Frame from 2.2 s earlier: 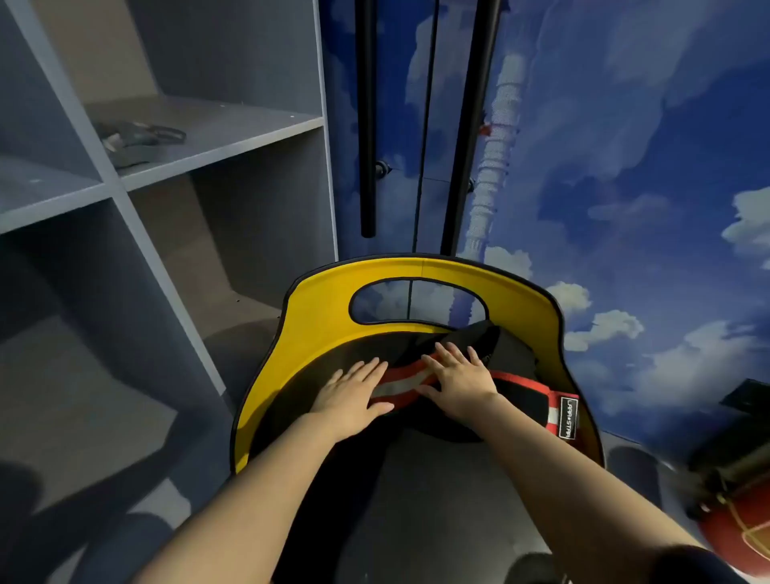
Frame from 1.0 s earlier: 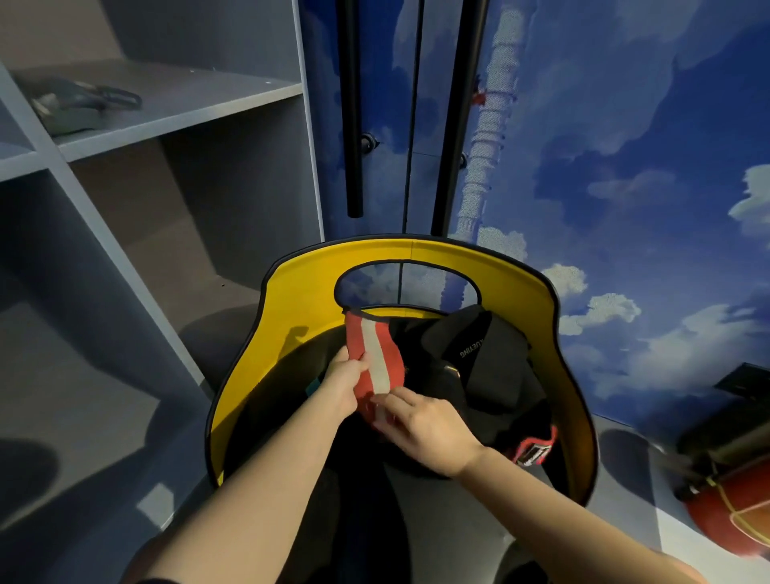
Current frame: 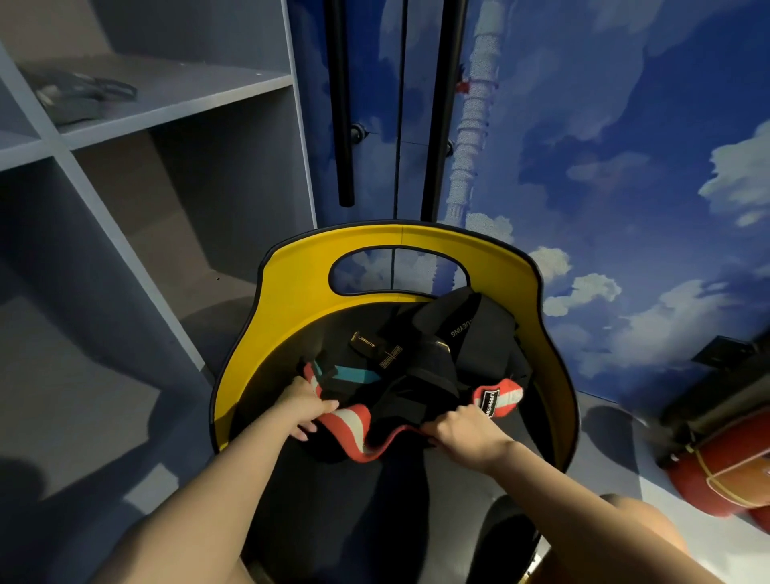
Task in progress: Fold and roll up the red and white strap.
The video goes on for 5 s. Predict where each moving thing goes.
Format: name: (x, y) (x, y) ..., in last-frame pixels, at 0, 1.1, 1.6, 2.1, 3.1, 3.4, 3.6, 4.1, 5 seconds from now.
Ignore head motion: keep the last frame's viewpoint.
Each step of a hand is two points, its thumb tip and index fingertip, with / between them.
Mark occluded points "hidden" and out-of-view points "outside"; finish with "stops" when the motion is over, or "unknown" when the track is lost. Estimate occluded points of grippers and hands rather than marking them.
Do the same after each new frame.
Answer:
red and white striped strap: (385, 443) (444, 412) (422, 419) (344, 398) (351, 393) (350, 388) (350, 389) (349, 382) (342, 381)
left hand: (336, 404)/(311, 392) (466, 390)/(461, 381) (420, 398)/(419, 387) (334, 340)/(331, 329) (337, 344)/(330, 331) (340, 332)/(339, 330) (342, 330)/(336, 323) (347, 332)/(336, 312) (327, 370)/(314, 394)
right hand: (442, 435)/(435, 431) (458, 423)/(443, 404) (449, 339)/(448, 356) (356, 329)/(350, 329) (403, 346)/(409, 335) (363, 327)/(368, 326) (358, 330)/(358, 317) (352, 305)/(353, 290) (353, 400)/(356, 384)

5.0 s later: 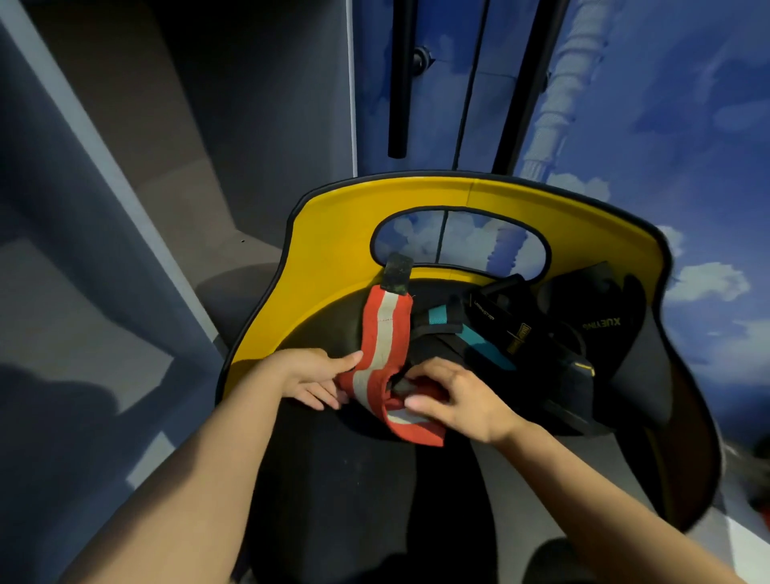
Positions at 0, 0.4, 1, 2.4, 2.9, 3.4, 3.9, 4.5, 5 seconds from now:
red and white striped strap: (385, 373) (398, 359) (412, 383) (385, 443) (386, 440) (381, 438) stops
black strap with teal stripe: (467, 335) (467, 335) (467, 335) (467, 335) (467, 335) (467, 335) (483, 328) (495, 361) (482, 385)
left hand: (365, 357)/(346, 384) (381, 372)/(369, 339) (401, 386)/(379, 342) (376, 372)/(374, 354) (392, 379)/(390, 355) (429, 340)/(432, 300) (462, 318)/(458, 302) (445, 318)/(442, 348) (468, 340)/(467, 312)
right hand: (403, 403)/(402, 379) (422, 394)/(408, 396) (430, 384)/(416, 383) (395, 409)/(394, 362) (444, 394)/(443, 363) (496, 377)/(499, 341) (504, 321)/(489, 333) (487, 349)/(473, 327) (525, 327)/(473, 359)

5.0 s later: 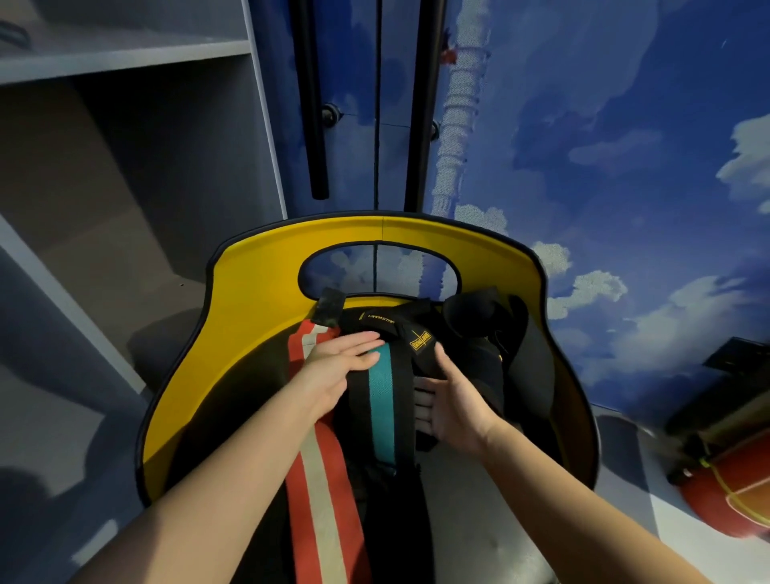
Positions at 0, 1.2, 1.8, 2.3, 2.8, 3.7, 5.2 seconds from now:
black strap with teal stripe: (383, 403) (413, 405) (415, 418) (409, 438) (403, 435) (334, 404) (335, 436)
left hand: (378, 364)/(378, 338) (389, 353)/(388, 320) (374, 301)/(386, 324) (398, 353)/(396, 312) (360, 327)/(346, 320) (305, 312)/(305, 301) (315, 371)/(300, 400)
right hand: (427, 346)/(389, 380) (438, 317)/(397, 346) (404, 331)/(394, 299) (426, 293)/(395, 310) (386, 343)/(382, 319) (340, 325)/(348, 306) (321, 388)/(338, 355)

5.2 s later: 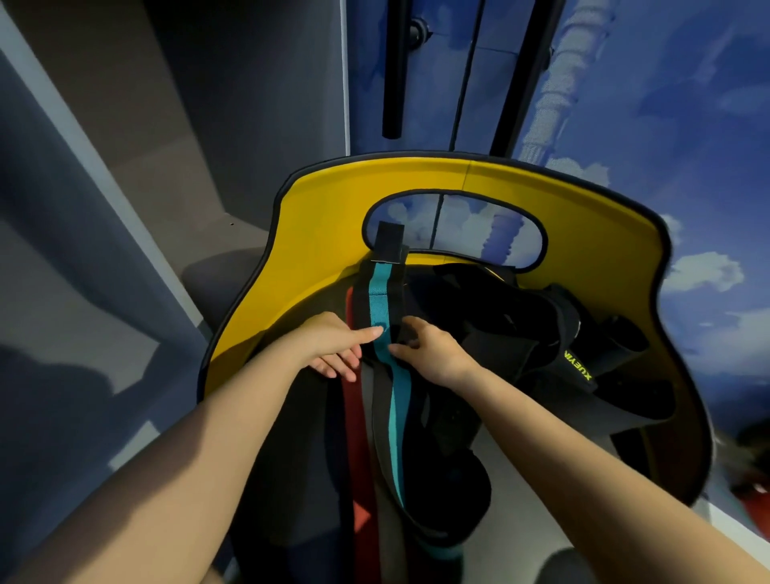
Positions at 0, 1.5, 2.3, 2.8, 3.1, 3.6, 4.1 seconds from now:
red and white striped strap: (361, 446) (361, 446) (361, 446) (361, 446) (361, 446) (361, 446) (358, 503)
black strap with teal stripe: (397, 397) (384, 412) (377, 435) (376, 442) (372, 436) (378, 455) (377, 459)
left hand: (382, 326)/(362, 355) (357, 457)/(354, 420) (354, 530)/(355, 479) (365, 547)/(362, 488) (383, 498)/(384, 457) (360, 561)/(371, 559) outside
right hand: (387, 346)/(404, 313) (424, 458)/(438, 441) (411, 549)/(411, 514) (415, 568)/(426, 548) (413, 565)/(412, 543) outside outside

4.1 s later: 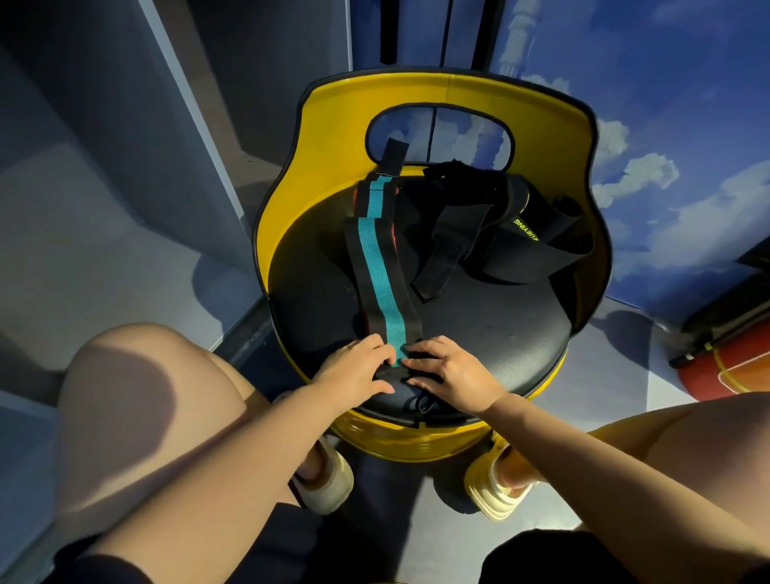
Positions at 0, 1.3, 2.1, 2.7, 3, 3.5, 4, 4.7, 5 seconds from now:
red and white striped strap: (367, 328) (399, 367) (391, 355) (390, 348) (391, 344) (389, 336) (385, 338) (391, 343) (391, 340)
black strap with teal stripe: (379, 275) (378, 271) (378, 267) (379, 264) (380, 260) (379, 254) (381, 256) (387, 259) (387, 260)
left hand: (396, 383)/(394, 358) (388, 349)/(387, 345) (382, 354)/(381, 343) (379, 346)/(378, 336) (381, 354)/(381, 330) (376, 335)/(373, 321) (377, 346)/(372, 325) (370, 340)/(380, 319) (380, 335)/(379, 324)
right hand: (409, 380)/(404, 361) (401, 346)/(412, 349) (404, 360)/(400, 343) (404, 337)/(410, 334) (405, 331)/(415, 327) (404, 341)/(397, 321) (401, 332)/(410, 319) (396, 353)/(399, 326) (401, 343)/(402, 328)

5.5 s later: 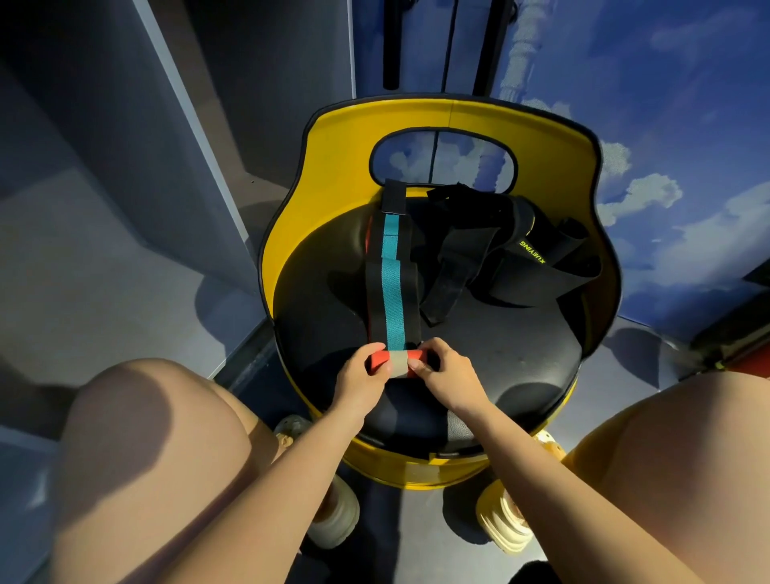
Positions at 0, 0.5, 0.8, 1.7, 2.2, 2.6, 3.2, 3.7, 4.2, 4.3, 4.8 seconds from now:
black strap with teal stripe: (392, 283) (395, 288) (392, 288) (393, 292) (398, 299) (392, 295) (388, 297) (388, 286) (391, 289) (390, 286) (393, 283)
left hand: (385, 361)/(381, 339) (389, 376)/(387, 345) (387, 369)/(389, 343) (389, 361)/(388, 341) (395, 360)/(399, 343) (395, 356)/(397, 340) (398, 356)/(398, 346) (397, 356)/(395, 343) (398, 355)/(396, 347) stops
right hand: (411, 357)/(417, 348) (411, 348)/(418, 353) (401, 377)/(402, 352) (405, 372)/(407, 347) (411, 336)/(420, 345) (400, 289)/(399, 286) (403, 264)/(384, 287) (400, 275)/(403, 263) (404, 294)/(409, 268) (408, 301)/(408, 270) (423, 320)/(425, 295)

